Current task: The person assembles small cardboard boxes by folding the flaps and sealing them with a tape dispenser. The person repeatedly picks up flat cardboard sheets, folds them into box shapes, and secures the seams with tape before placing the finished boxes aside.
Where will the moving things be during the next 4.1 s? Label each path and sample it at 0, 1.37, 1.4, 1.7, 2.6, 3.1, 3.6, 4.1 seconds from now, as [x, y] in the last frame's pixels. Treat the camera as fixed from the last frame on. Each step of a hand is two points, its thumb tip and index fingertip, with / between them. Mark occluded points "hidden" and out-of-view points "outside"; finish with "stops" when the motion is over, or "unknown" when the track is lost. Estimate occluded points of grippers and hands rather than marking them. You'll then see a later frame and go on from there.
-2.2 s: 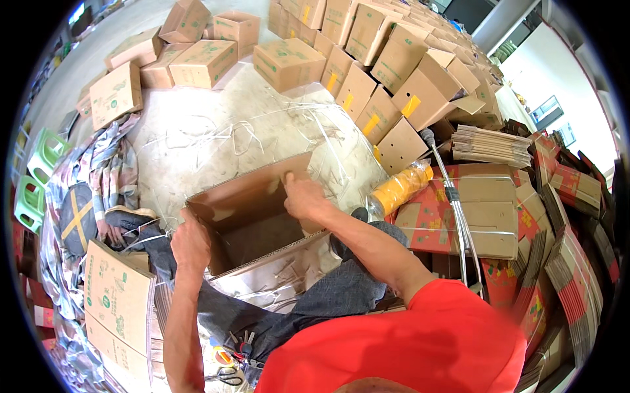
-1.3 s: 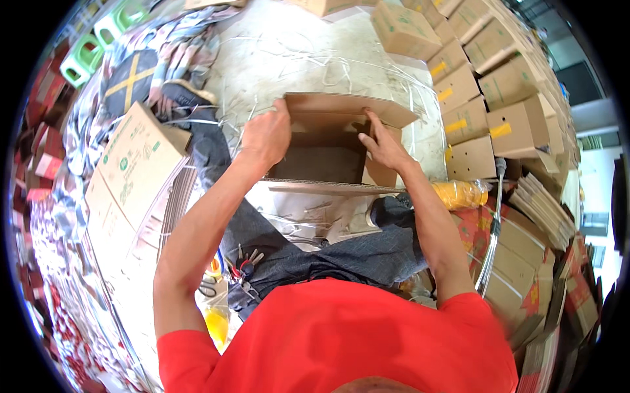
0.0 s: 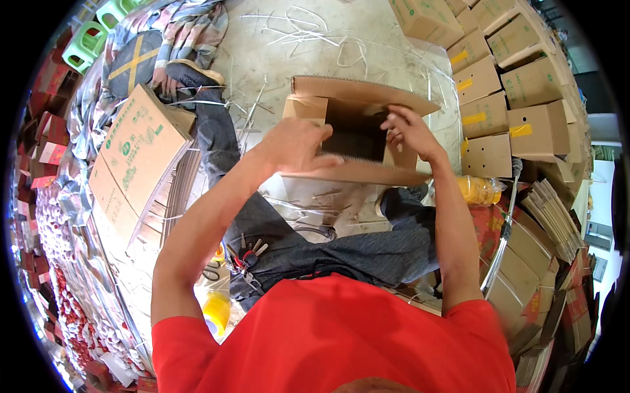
brown cardboard box with green print: [354, 136] [338, 137] [338, 137] [338, 136] [334, 151] [334, 145] [330, 145] [318, 151]
blue and orange tape dispenser: [218, 255] [218, 255] [218, 255] [218, 255] [218, 255] [216, 250] [215, 245] [214, 241]
left hand: [335, 161]/[316, 141] [290, 136]/[270, 111] [290, 136]/[271, 110] [289, 136]/[271, 111] [357, 131]/[373, 117] [356, 148]/[371, 128] [359, 147]/[369, 126] [219, 231]/[210, 231]
right hand: [391, 117]/[388, 109] [411, 156]/[404, 158] [413, 155]/[405, 157] [423, 152]/[423, 155] [388, 153]/[392, 144] [386, 154]/[391, 141] [397, 140]/[387, 142] [396, 131]/[384, 135]

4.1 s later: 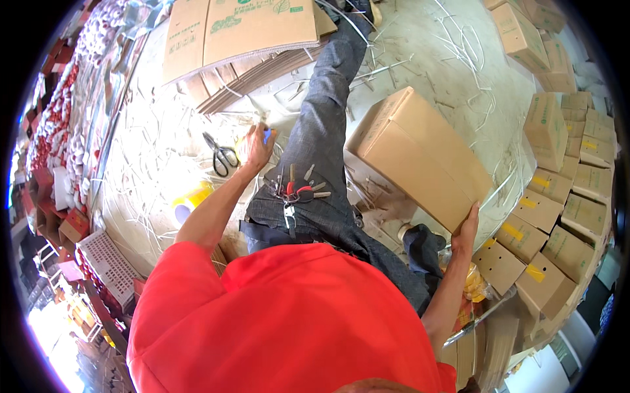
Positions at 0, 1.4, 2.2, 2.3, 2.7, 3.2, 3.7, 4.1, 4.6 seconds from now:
brown cardboard box with green print: [421, 157] [403, 138] [412, 140] [413, 143] [406, 143] stops
blue and orange tape dispenser: [256, 140] [504, 222] [499, 233] [497, 230] [500, 225] [503, 231] [503, 230] [504, 231] [504, 238]
left hand: [272, 136]/[263, 130] [446, 196]/[465, 171] [444, 193]/[466, 175] [442, 192]/[464, 173] [449, 198]/[466, 173] [450, 197]/[468, 174] [449, 196]/[469, 173] [451, 198]/[470, 174] [447, 197]/[484, 190]
right hand: [478, 199]/[465, 190] [455, 196]/[449, 187] [460, 204]/[464, 203] [465, 205]/[467, 202] [465, 201]/[454, 192] [476, 206]/[459, 203] [475, 206]/[460, 205] [473, 208]/[462, 208] [470, 204]/[455, 206]

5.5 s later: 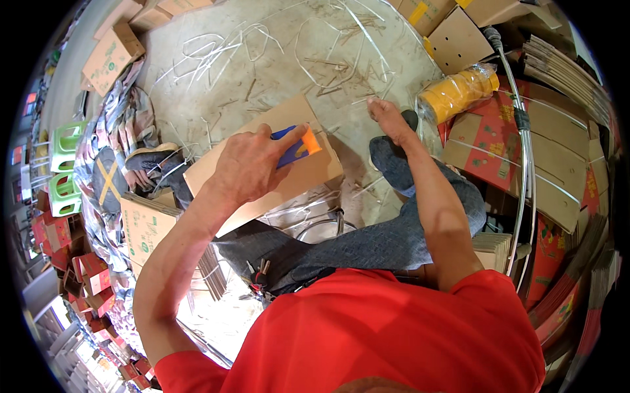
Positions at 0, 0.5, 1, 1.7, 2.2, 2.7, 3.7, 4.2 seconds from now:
brown cardboard box with green print: [266, 165] [266, 165] [266, 165] [264, 169] [263, 163] [265, 165] [296, 131] [311, 118]
blue and orange tape dispenser: [294, 145] [298, 142] [306, 138] [299, 142] [293, 146] [259, 166] [212, 199] [232, 165]
left hand: [288, 165]/[303, 127] [290, 159]/[301, 129] [288, 159]/[303, 126] [293, 159]/[300, 133] [293, 147]/[300, 131] [262, 158]/[272, 149] [233, 196]/[224, 167] [250, 169]/[240, 149]
right hand: [366, 101]/[372, 116] [337, 121]/[338, 131] [338, 116]/[339, 119] [313, 105]/[310, 103] [310, 100]/[311, 114] [319, 113]/[329, 126] [367, 69]/[365, 76] [386, 63]/[389, 70]

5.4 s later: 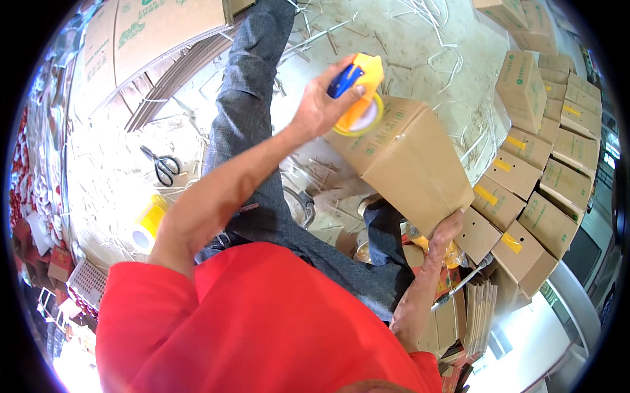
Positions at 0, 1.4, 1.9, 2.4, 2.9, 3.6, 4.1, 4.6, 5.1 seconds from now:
brown cardboard box with green print: [406, 162] [414, 153] [415, 153] [414, 157] [410, 129] hidden hidden hidden hidden
blue and orange tape dispenser: [356, 90] [217, 70] [197, 143] [188, 155] stops
brown cardboard box with green print: [148, 34] [148, 34] [148, 34] [148, 34] [148, 34] [148, 34] [148, 34] [148, 34] [138, 21]
left hand: [364, 94]/[354, 62] [233, 95]/[199, 58] [205, 150]/[191, 132] [352, 118]/[345, 89] [366, 118]/[373, 105] unknown
right hand: [462, 209]/[452, 203] [467, 211]/[456, 203] [466, 215]/[456, 206] [463, 227]/[453, 218] [446, 212]/[441, 204] [479, 223]/[484, 222] [450, 191]/[454, 185] [436, 174]/[442, 162] [415, 166]/[420, 155]

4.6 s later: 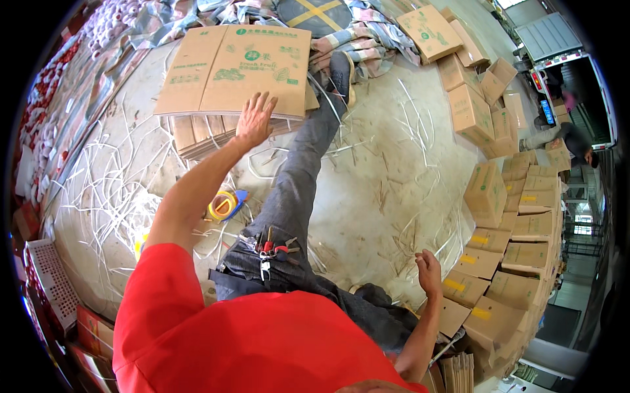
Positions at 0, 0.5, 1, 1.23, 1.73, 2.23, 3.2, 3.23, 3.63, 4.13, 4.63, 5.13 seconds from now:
brown cardboard box with green print: [236, 71] [251, 71] [286, 81] [373, 141] [471, 263] [442, 285] [423, 279] [424, 280] [427, 254] [425, 250] [431, 252] [415, 242]
left hand: [272, 125]/[277, 98] [285, 116]/[302, 107] [337, 148]/[353, 140] [426, 236]/[436, 231] [412, 161]/[411, 154] [377, 245]/[380, 232] [375, 233]/[373, 220] [373, 235]/[371, 222] [381, 190]/[380, 181] [393, 215]/[395, 202] [384, 269]/[384, 247] [398, 244]/[404, 227]
right hand: [418, 259]/[422, 251] [404, 253]/[407, 246] [398, 247]/[410, 232] [416, 237]/[444, 223] [459, 276]/[459, 270] [450, 291]/[443, 287] [423, 295]/[418, 292] [423, 295]/[418, 291] [433, 280]/[431, 276] [416, 262]/[435, 260] [421, 264]/[421, 257] [411, 285]/[413, 282]

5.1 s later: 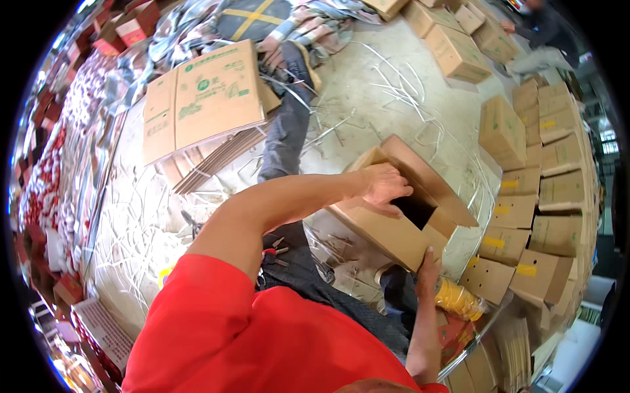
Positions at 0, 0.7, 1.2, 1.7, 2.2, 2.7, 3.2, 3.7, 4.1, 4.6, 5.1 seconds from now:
blue and orange tape dispenser: hidden hidden hidden hidden hidden hidden hidden [236, 221] [229, 189] [403, 209] [396, 211]
brown cardboard box with green print: [404, 206] [370, 205] [386, 208] [384, 218] [364, 217] [378, 217] [393, 212] [370, 210] [370, 204] [362, 207] [385, 216]
left hand: [397, 212]/[399, 191] [332, 183]/[330, 163] [437, 187]/[459, 173] [405, 217]/[422, 217] [380, 220]/[398, 218] [391, 222]/[411, 220] [306, 161]/[311, 149] [245, 229]/[232, 219] [237, 197]/[223, 194] [394, 227]/[412, 196] [384, 224]/[409, 199]
right hand: [434, 251]/[438, 247] [405, 243]/[404, 238] [407, 238]/[416, 233] [413, 238]/[421, 231] [393, 243]/[403, 234] [415, 230]/[410, 227] [443, 248]/[436, 241] [439, 233]/[430, 230] [430, 238]/[420, 233] [416, 227]/[408, 224] [427, 233]/[423, 227]

